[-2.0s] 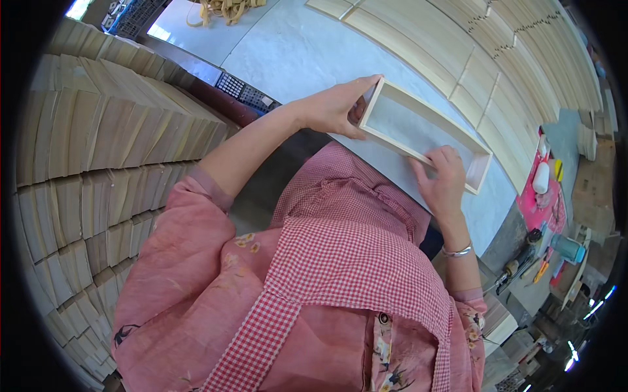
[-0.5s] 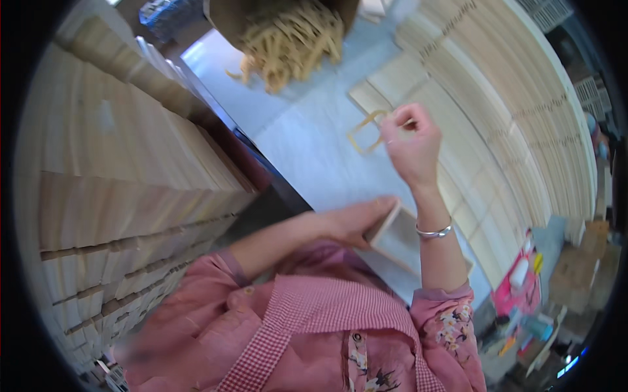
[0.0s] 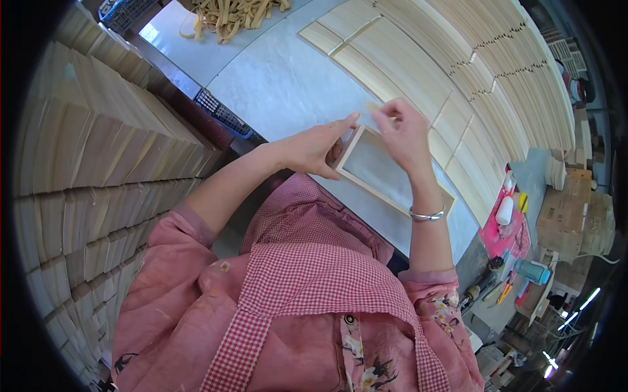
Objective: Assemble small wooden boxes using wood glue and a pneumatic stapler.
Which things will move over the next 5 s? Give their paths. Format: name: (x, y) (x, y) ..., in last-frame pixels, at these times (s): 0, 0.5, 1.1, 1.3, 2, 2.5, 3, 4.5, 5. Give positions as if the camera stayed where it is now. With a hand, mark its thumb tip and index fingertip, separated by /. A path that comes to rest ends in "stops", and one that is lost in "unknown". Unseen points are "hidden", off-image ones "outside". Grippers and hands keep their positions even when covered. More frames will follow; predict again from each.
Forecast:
rectangular wooden box frame: (388, 174) (371, 171) (389, 175) (390, 176) (395, 176) (396, 180) (395, 186) (420, 168) (407, 166)
tan rubber band: (374, 109) (359, 139) (410, 179) (381, 201) (384, 199) (386, 201) (388, 208) (409, 195) hidden
left hand: (331, 176)/(355, 124) (331, 171)/(354, 121) (326, 171)/(349, 120) (326, 170)/(352, 121) (329, 153)/(334, 149) (334, 150)/(336, 147) (334, 161)/(334, 155) (371, 116)/(364, 125) (340, 140)/(350, 111)
right hand: (378, 117)/(382, 119) (368, 159)/(377, 164) (440, 245)/(444, 233) (447, 231)/(461, 209) (431, 232)/(446, 206) (432, 234)/(447, 216) (427, 244)/(437, 226) (484, 211)/(459, 206) (451, 224)/(452, 213)

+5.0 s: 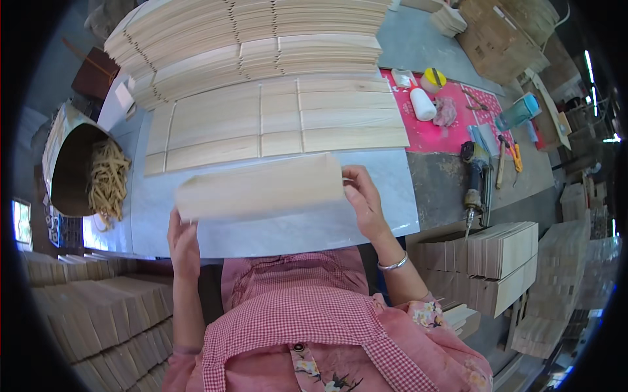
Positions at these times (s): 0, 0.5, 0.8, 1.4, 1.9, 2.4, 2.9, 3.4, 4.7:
rectangular wooden box frame: (260, 188) (269, 209) (269, 209) (275, 195) (273, 195) (274, 196) (273, 197) (270, 195) (277, 194)
white glue bottle with red nozzle: (422, 103) (423, 102) (430, 102) (367, 141) (267, 207) (263, 188) (263, 173) (309, 170) (402, 180)
left hand: (194, 225)/(189, 199) (197, 260)/(192, 248) (202, 261)/(204, 256) (233, 230)/(217, 210) (237, 225)/(221, 206) (238, 226)/(222, 206) (238, 228)/(221, 207) (235, 227)/(219, 207) (232, 227)/(217, 207)
right hand: (344, 188)/(339, 176) (421, 105)/(435, 98) (426, 106)/(439, 105) (380, 149)/(383, 131) (263, 220)/(269, 185) (256, 201)/(263, 168) (255, 183)/(267, 154) (301, 177)/(317, 151) (400, 185)/(418, 167)

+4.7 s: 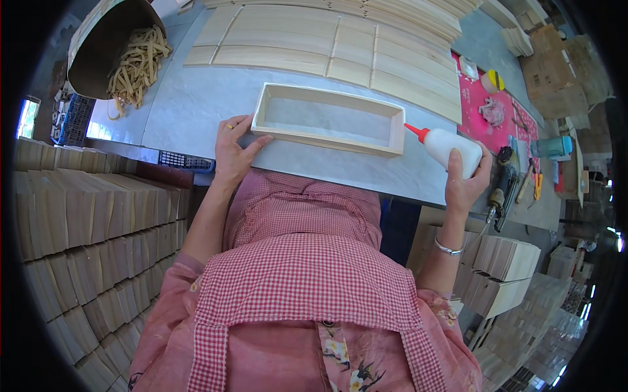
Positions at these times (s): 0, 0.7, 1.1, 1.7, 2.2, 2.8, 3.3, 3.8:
rectangular wooden box frame: (330, 119) (331, 112) (330, 112) (329, 115) (329, 118) (327, 119) (319, 130) (300, 134)
white glue bottle with red nozzle: (451, 151) (359, 151) (317, 135) (387, 158) (443, 178) (450, 151) (488, 113) (476, 96)
left hand: (267, 139)/(258, 113) (270, 138)/(261, 114) (271, 139)/(262, 114) (269, 139)/(260, 114) (266, 139)/(257, 114) (264, 139)/(255, 115) (253, 151)/(247, 125) (235, 152)/(231, 130)
right hand: (454, 151)/(473, 143) (373, 156)/(389, 133) (320, 139)/(343, 114) (395, 161)/(415, 141) (449, 180)/(465, 169) (455, 154)/(469, 147) (483, 121)/(496, 128) (488, 125)/(490, 124)

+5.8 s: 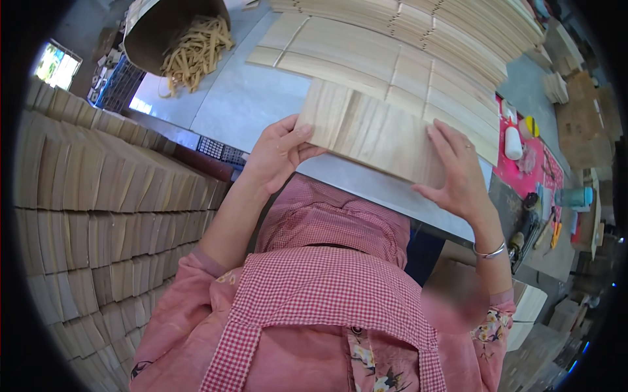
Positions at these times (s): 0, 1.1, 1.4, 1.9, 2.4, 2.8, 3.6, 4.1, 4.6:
rectangular wooden box frame: (368, 165) (366, 162) (366, 162) (376, 166) (383, 169) (385, 169) (414, 172) (385, 160) (384, 160)
flat wooden base panel: (373, 132) (378, 138) (377, 136) (386, 140) (395, 143) (395, 142) (411, 141) (390, 141) (390, 141)
left hand: (306, 127)/(316, 119) (310, 142)/(306, 134) (308, 142)/(306, 135) (304, 142)/(302, 137) (300, 141)/(300, 136) (298, 141)/(297, 137) (389, 168)/(386, 143) (412, 170)/(411, 148) (416, 171)/(415, 147)
right hand: (422, 189)/(429, 133) (422, 178)/(427, 135) (420, 179)/(422, 134) (451, 188)/(456, 178) (439, 193)/(441, 192) (438, 192)/(439, 194) (518, 221)/(530, 219) (521, 224)/(528, 229) (517, 216)/(518, 221)

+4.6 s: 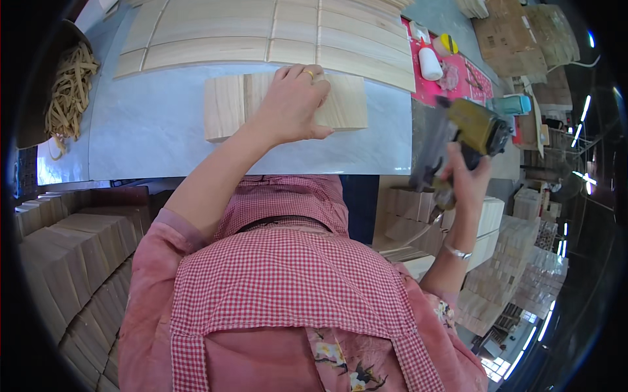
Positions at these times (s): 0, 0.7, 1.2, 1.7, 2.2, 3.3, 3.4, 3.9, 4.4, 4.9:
rectangular wooden box frame: (285, 125) (286, 128) (284, 130) (310, 138) (313, 132) stops
flat wooden base panel: (285, 102) (285, 105) (282, 105) (305, 108) (311, 107) stops
yellow pneumatic stapler: (465, 140) (417, 144) (416, 137) (406, 149) (426, 178) (445, 148) (441, 145) (443, 142) (440, 141) (436, 143)
strip of metal staples: hidden hidden hidden hidden hidden hidden hidden hidden (467, 121) (449, 115)
left hand: (324, 125)/(315, 99) (328, 123)/(316, 103) (316, 129)/(308, 100) (254, 142)/(247, 115) (387, 213)/(389, 209) (386, 197)/(389, 194) (376, 191)/(383, 188) (373, 202)/(381, 194) (377, 201)/(378, 191) (378, 192)/(380, 188)
right hand: (453, 146)/(456, 149) (409, 162)/(415, 163) (411, 158)/(418, 154) (402, 170)/(409, 165) (408, 189)/(413, 184) (442, 142)/(432, 158) (437, 143)/(432, 161) (476, 127)/(476, 125) (473, 128)/(471, 128) (450, 119)/(452, 113)

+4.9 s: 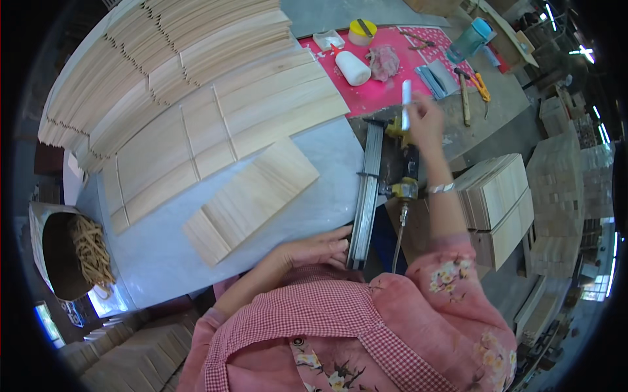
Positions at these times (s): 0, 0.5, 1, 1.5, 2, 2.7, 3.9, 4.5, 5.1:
rectangular wooden box frame: (263, 218) (263, 218) (263, 218) (263, 218) (263, 218) (277, 210) (278, 213) (267, 219) hidden
yellow pneumatic stapler: (392, 157) (400, 153) (402, 151) (401, 150) (412, 161) (369, 165) (370, 169) (367, 183) (406, 272)
strip of metal staples: (406, 105) (378, 143) (373, 139) hidden hidden hidden hidden hidden hidden
left hand: (348, 244)/(364, 229) (353, 256)/(356, 229) (357, 261)/(353, 228) (361, 268)/(356, 246) (342, 244)/(340, 226) (264, 215)/(242, 187) (249, 225)/(232, 201) (215, 258)/(198, 232) outside
right hand: (409, 108)/(410, 100) (380, 145)/(382, 133) (372, 148)/(376, 143) (414, 150)/(419, 154) (410, 189)/(418, 186) (372, 188)/(384, 190) (365, 199)/(387, 190) (358, 208)/(373, 196) (389, 284)/(398, 279)

